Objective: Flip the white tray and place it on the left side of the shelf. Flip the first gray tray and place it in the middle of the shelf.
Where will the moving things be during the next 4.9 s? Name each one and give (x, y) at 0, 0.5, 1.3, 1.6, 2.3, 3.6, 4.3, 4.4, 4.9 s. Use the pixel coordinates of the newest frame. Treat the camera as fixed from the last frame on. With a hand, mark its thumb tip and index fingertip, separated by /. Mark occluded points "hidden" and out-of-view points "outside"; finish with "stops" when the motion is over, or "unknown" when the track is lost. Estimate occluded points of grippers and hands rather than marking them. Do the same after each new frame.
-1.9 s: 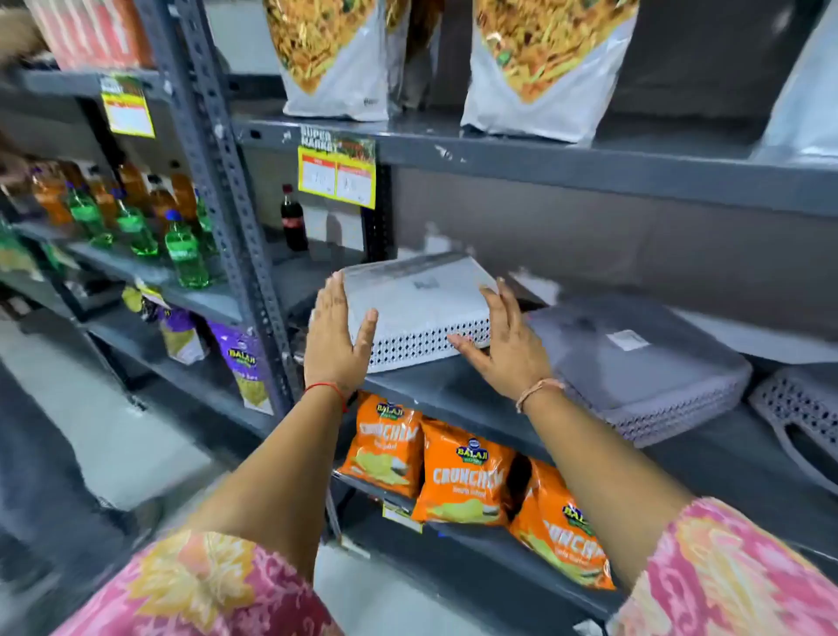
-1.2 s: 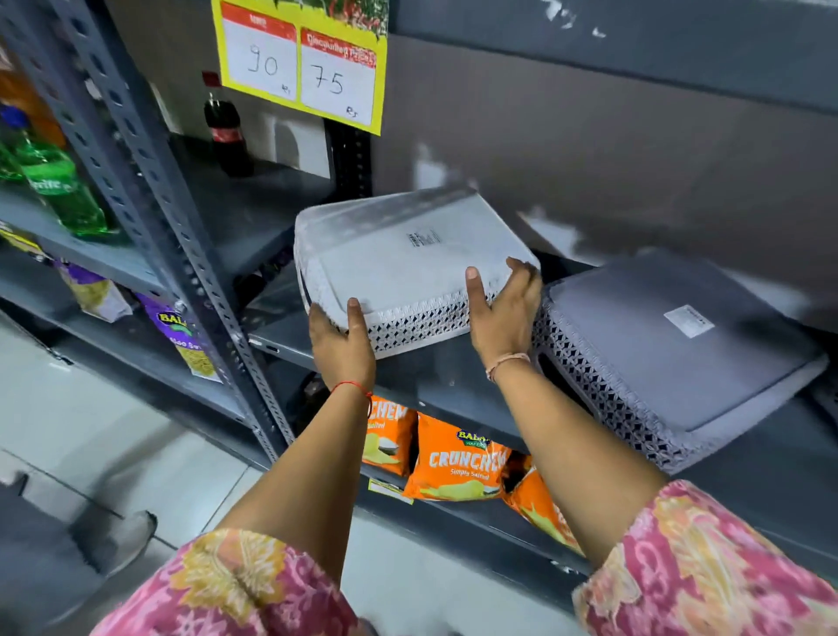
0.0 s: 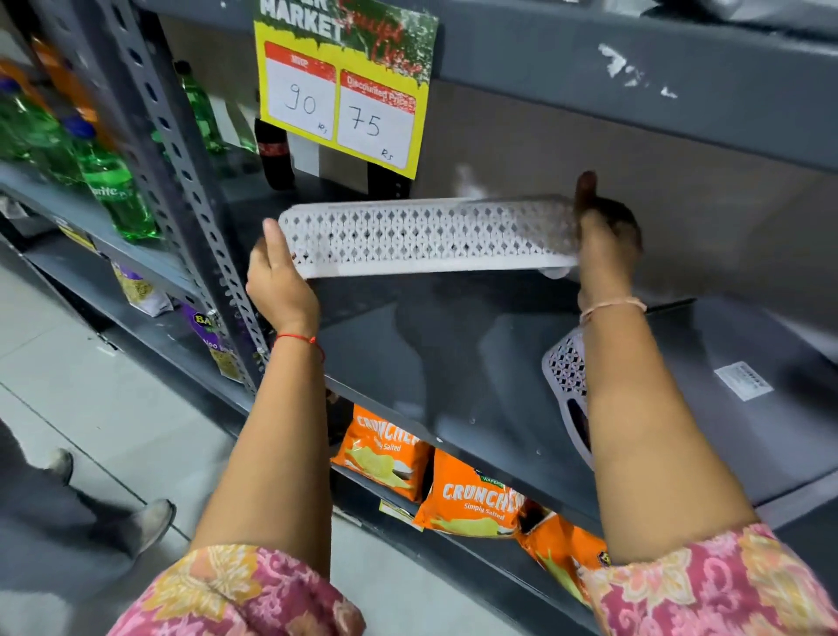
white perforated plastic tray: (429, 239) (435, 258) (439, 299) (436, 296) (428, 288) stops
gray perforated plastic tray: (727, 407) (727, 407) (727, 407) (727, 407) (702, 419) (784, 381) (724, 387) (709, 394) (715, 397)
left hand: (265, 222)/(284, 242) (294, 180)/(287, 184) (373, 200)/(378, 231) (375, 211)/(362, 224) (676, 389)/(581, 352) (555, 351)/(620, 370) (619, 261)/(672, 300) (627, 258)/(631, 285) (655, 264)/(645, 294)
right hand: (581, 172)/(568, 199) (570, 232)/(569, 234) (519, 321)/(560, 312) (520, 305)/(546, 297) (706, 356)/(753, 333) outside outside outside outside

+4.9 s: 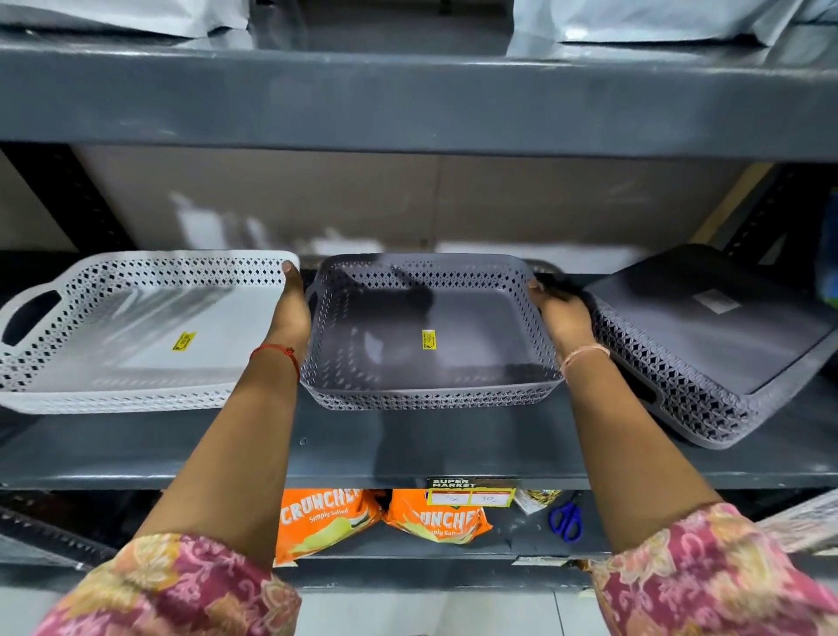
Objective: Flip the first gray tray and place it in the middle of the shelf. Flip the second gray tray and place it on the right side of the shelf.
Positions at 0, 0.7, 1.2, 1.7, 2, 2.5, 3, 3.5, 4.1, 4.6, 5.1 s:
gray perforated plastic tray: (431, 333) (404, 345) stops
gray perforated plastic tray: (714, 338) (714, 338) (680, 329) (667, 331) (663, 338) (719, 302) (714, 282) (666, 273) (636, 335) (639, 334) (665, 324)
left hand: (293, 256)/(326, 279) (545, 300)/(510, 276) (677, 344)/(615, 337) (680, 364)/(600, 333) (644, 363)/(583, 328) (578, 255)/(603, 245) (576, 251)/(572, 255) (546, 261)/(558, 260) (550, 249)/(575, 276) (573, 263)/(579, 298) (468, 308)/(430, 298)
right hand: (526, 281)/(531, 292) (625, 303)/(646, 286) (761, 289)/(780, 293) (789, 324)/(818, 326) (803, 338)/(822, 340) outside outside outside (784, 255)/(771, 274) (657, 294)/(680, 269) (558, 302)/(565, 297)

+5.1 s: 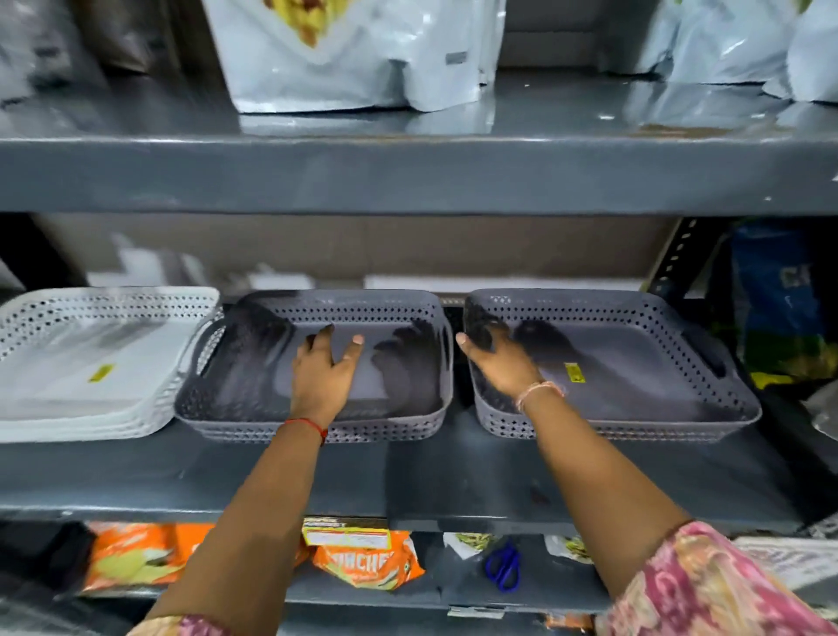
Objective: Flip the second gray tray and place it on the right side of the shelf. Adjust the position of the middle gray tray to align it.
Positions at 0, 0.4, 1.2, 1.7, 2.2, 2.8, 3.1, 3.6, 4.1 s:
gray perforated plastic tray: (321, 367) (334, 368) (346, 369) (353, 349) (348, 374) (344, 399) stops
gray perforated plastic tray: (600, 366) (618, 382) stops
left hand: (359, 337)/(333, 325) (300, 342)/(284, 328) (207, 344)/(210, 348) (225, 322)/(229, 328) (207, 350)/(218, 353) (188, 378)/(199, 382) (185, 382)/(198, 386) (185, 381)/(192, 385) (181, 371)/(176, 366)
right hand: (458, 336)/(480, 331) (422, 339)/(461, 327) (448, 351)/(451, 339) (454, 334)/(454, 324) (452, 362)/(454, 347) (450, 388)/(459, 368) (450, 389)/(460, 371) (459, 389)/(469, 361) (442, 388)/(470, 365)

